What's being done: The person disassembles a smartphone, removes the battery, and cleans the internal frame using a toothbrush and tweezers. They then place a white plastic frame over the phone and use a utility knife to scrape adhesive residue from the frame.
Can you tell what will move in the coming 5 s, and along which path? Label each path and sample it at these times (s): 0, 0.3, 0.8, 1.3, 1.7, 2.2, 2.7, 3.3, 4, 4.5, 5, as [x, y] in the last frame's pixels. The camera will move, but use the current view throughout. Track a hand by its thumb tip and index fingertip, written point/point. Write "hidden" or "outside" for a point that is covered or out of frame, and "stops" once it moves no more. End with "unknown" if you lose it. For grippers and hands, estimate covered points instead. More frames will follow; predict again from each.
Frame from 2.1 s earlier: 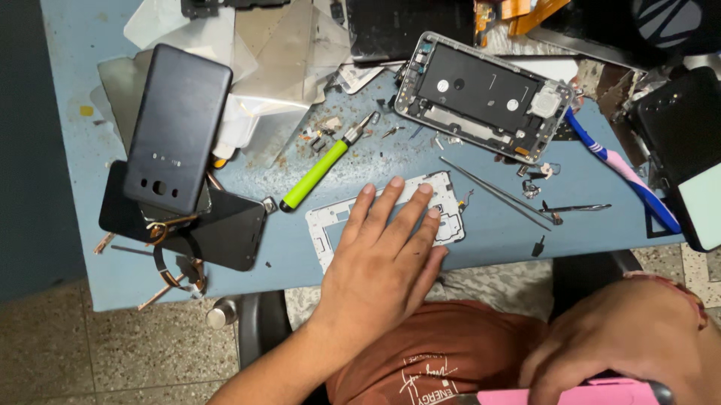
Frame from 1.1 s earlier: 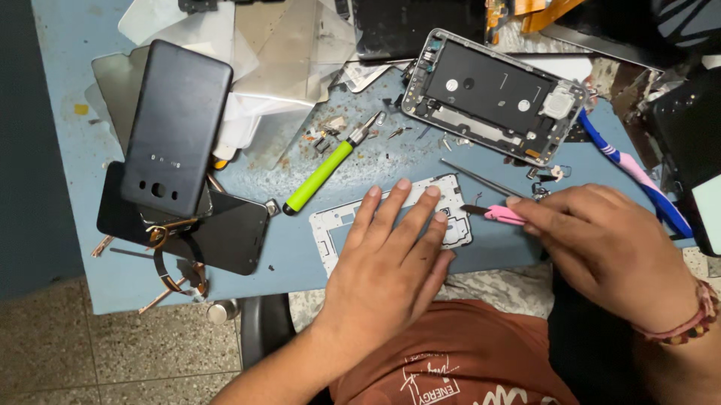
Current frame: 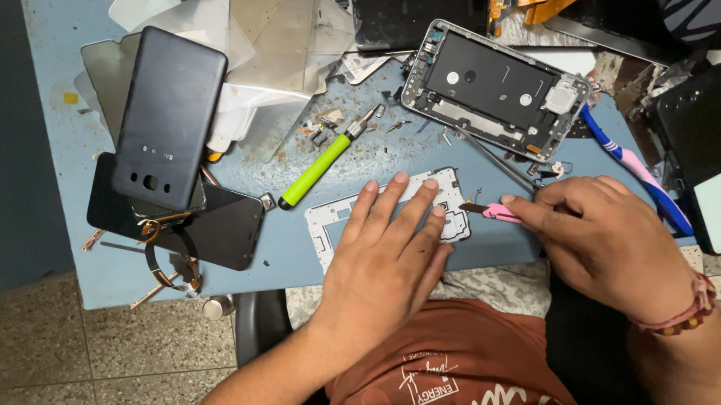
pink utility knife: [502, 213] [502, 217] [502, 214] [505, 229] [506, 222] [509, 221] [509, 223] [507, 223] [508, 229] [508, 231] [539, 259]
right hand: [550, 235]/[510, 207] [548, 237]/[509, 211] [544, 234]/[509, 209] [552, 245]/[512, 220] [552, 240]/[513, 214] [547, 241]/[515, 214] [548, 242]/[519, 217] [547, 243]/[515, 217] [550, 242]/[513, 220] [550, 247]/[518, 223] [545, 277]/[540, 245]

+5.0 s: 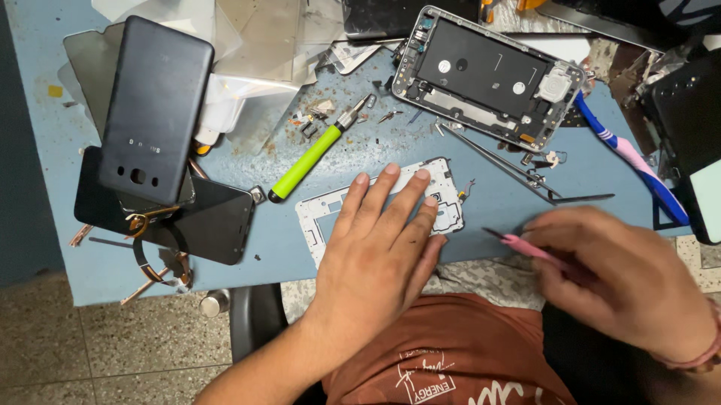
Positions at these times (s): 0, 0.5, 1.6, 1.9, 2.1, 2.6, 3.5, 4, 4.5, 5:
pink utility knife: [534, 251] [504, 226] [487, 236] [519, 197] [536, 174] [546, 161] [582, 179] stops
metal tweezers: [499, 164] [499, 164] [499, 164] [499, 164] [499, 164] [499, 164] [512, 169] [544, 203] [547, 269] [551, 271]
right hand: [540, 269]/[534, 236] [528, 253]/[504, 216] [505, 254]/[488, 226] [533, 215]/[529, 188] [545, 187]/[545, 165] [553, 174]/[559, 150] [536, 201]/[546, 193] [523, 247]/[562, 201] [494, 248]/[522, 256] [494, 249]/[528, 260]

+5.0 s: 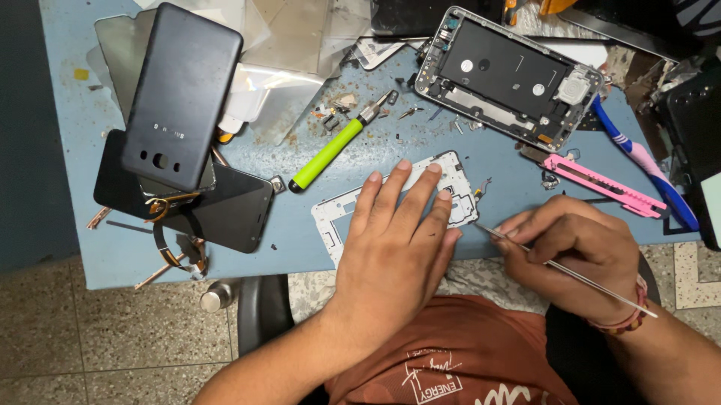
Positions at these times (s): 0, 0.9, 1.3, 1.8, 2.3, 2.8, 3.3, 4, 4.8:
metal tweezers: [566, 270] [553, 268] [561, 267] [557, 266] [559, 264] [560, 256] [554, 257] [520, 282] [543, 274]
left hand: [453, 237]/[446, 198] [450, 236]/[446, 197] [452, 237]/[448, 199] [453, 237]/[447, 199] [452, 236]/[446, 193] [447, 239]/[443, 183] [448, 238]/[445, 184] [449, 238]/[446, 189] [450, 239]/[446, 200]
right hand: [505, 249]/[539, 261] [494, 250]/[528, 262] [502, 249]/[538, 260] [496, 247]/[533, 261] [500, 251]/[532, 260] [499, 246]/[530, 255] [499, 248]/[525, 256] [478, 249]/[485, 264] [488, 253]/[518, 263]

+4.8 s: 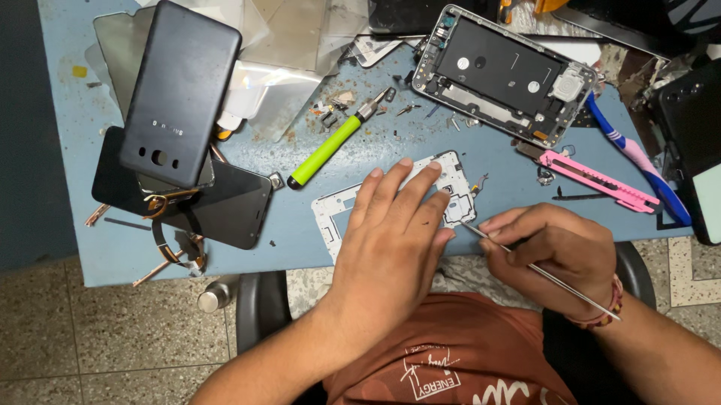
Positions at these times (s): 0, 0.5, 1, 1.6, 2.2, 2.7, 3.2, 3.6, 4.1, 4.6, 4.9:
metal tweezers: [540, 270] [540, 272] [539, 272] [537, 274] [523, 281] [524, 280] [523, 278] [536, 279] [538, 281] [539, 273] [542, 271]
right hand: [485, 250]/[515, 259] [483, 244]/[516, 257] [486, 245]/[517, 259] [486, 249]/[511, 258] [481, 242]/[491, 263] [481, 242]/[500, 264] [480, 241]/[500, 265] [487, 247]/[517, 259] [486, 247]/[512, 257] [488, 247]/[509, 248] [486, 250]/[506, 245]

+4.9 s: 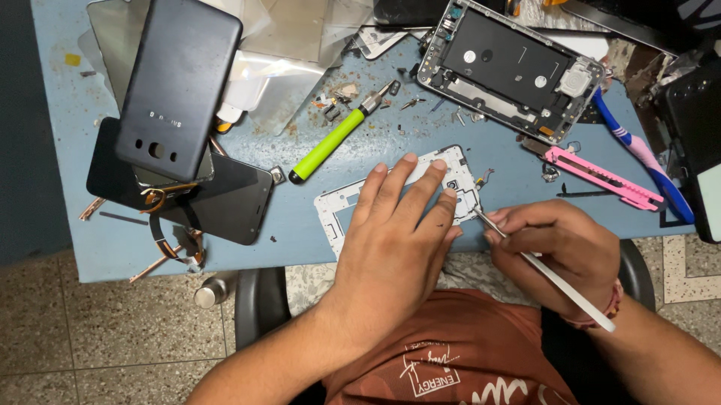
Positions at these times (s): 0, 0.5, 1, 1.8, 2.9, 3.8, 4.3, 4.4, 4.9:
metal tweezers: [544, 269] [542, 274] [525, 278] [529, 283] [557, 251] [575, 245] [549, 251] [547, 250] [535, 262]
right hand: [488, 247]/[508, 242] [488, 238]/[508, 247] [484, 236]/[505, 260] [496, 263]/[500, 253] [518, 226]/[544, 231] [522, 220]/[536, 212] [501, 228]/[522, 226] [498, 228]/[522, 228] [492, 243]/[511, 244]

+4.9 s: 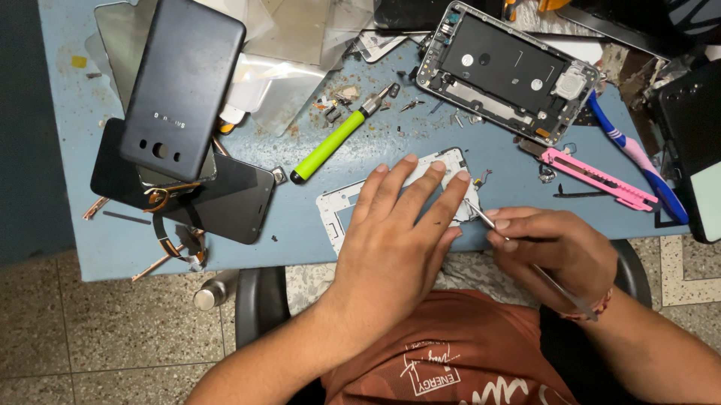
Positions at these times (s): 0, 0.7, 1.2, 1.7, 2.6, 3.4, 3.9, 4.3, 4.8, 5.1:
metal tweezers: [532, 262] [554, 255] [538, 244] [530, 240] [530, 238] [564, 224] [580, 217] [587, 236] [591, 210] [581, 207]
thin black adhesive strip: [465, 209] [464, 212] [460, 208] [458, 209] [460, 209] [480, 233] [500, 186] [504, 184] [517, 171] [508, 159]
left hand: [454, 232]/[462, 177] [452, 234]/[452, 197] [451, 234]/[447, 189] [450, 233]/[445, 180] [451, 232]/[446, 180] [451, 233]/[445, 180] [450, 234]/[447, 181] [449, 233]/[446, 185] [449, 235]/[445, 192] [449, 235]/[445, 192]
right hand: [489, 243]/[508, 244] [505, 239]/[531, 237] [493, 235]/[510, 231] [488, 236]/[505, 228] [489, 234]/[506, 227] [529, 226]/[557, 221] [542, 204]/[572, 205] [540, 222]/[560, 223] [548, 199]/[567, 200] [543, 198]/[563, 194]

